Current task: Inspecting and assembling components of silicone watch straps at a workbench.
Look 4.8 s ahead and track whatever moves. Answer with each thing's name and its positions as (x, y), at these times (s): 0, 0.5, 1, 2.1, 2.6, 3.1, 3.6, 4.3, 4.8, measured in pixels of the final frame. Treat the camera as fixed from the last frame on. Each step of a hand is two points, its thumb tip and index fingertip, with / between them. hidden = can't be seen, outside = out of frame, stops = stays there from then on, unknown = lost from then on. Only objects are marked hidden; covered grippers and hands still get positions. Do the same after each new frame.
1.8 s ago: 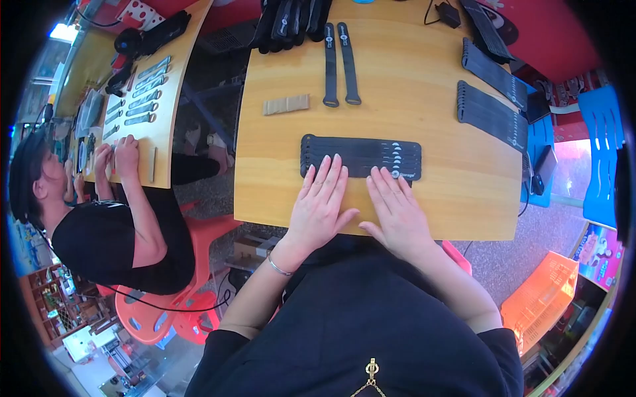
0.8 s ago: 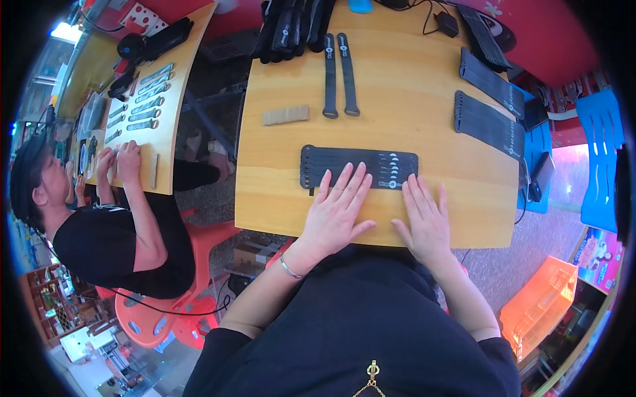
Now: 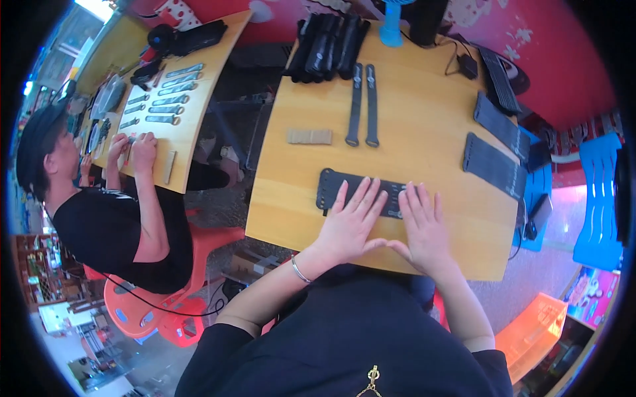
black hook-and-loop strap with white logo: (373, 105) (373, 105) (371, 107) (419, 242) (364, 239) (371, 219) stops
left hand: (390, 239)/(385, 190) (390, 244)/(390, 193) (376, 156)/(367, 144) (384, 239)/(391, 235) (323, 231)/(328, 224) (317, 210)/(321, 199) (320, 208)/(321, 201) stops
right hand: (389, 241)/(406, 192) (402, 248)/(421, 203) (413, 242)/(425, 212) (408, 247)/(426, 233) (411, 248)/(409, 244) (425, 225)/(426, 220) (430, 226)/(428, 219) (431, 225)/(432, 214) (428, 224)/(432, 214)

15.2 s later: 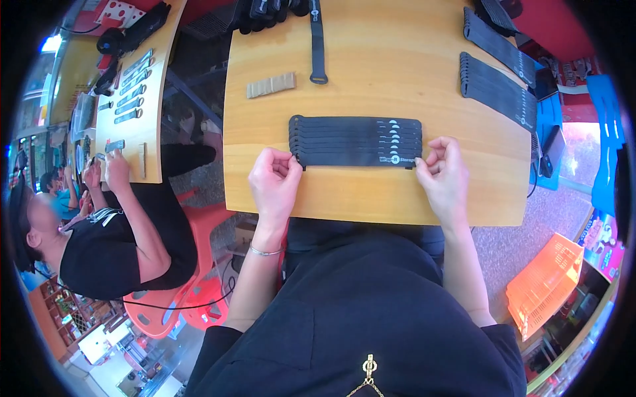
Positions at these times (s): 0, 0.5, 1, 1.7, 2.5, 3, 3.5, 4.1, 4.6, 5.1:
left hand: (296, 157)/(291, 158) (296, 155)/(290, 156) (330, 179)/(317, 152) unknown
right hand: (422, 158)/(434, 143) (419, 156)/(427, 147) (422, 157)/(423, 150) (423, 156)/(423, 149) (387, 190)/(396, 156) (374, 211)/(382, 161) (408, 200)/(422, 153) (367, 152)/(371, 108) (367, 155)/(371, 111) (389, 145)/(401, 104)

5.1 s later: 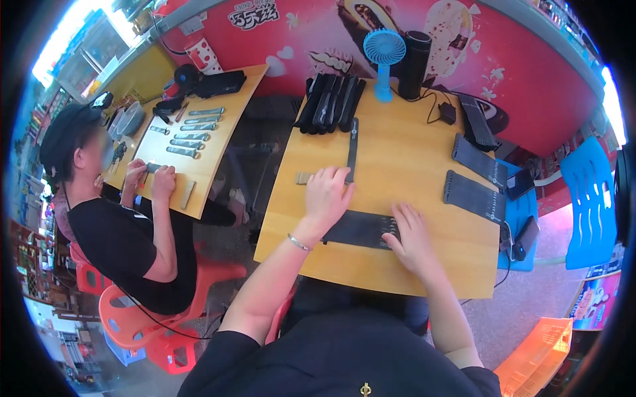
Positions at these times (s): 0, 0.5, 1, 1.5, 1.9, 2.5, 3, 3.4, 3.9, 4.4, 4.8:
black hook-and-loop strap with white logo: (353, 155) (372, 164) (385, 266) (370, 264) (369, 253) (363, 249) stops
left hand: (355, 184)/(351, 171) (367, 186)/(373, 175) (362, 261)/(366, 256) (332, 258)/(339, 251) (322, 244)/(323, 238) (321, 240)/(321, 235) (320, 239)/(316, 235) stops
right hand: (388, 233)/(400, 206) (401, 238)/(414, 214) (385, 268)/(390, 244) (419, 270)/(416, 265) (418, 260)/(417, 256) (416, 255)/(415, 247) stops

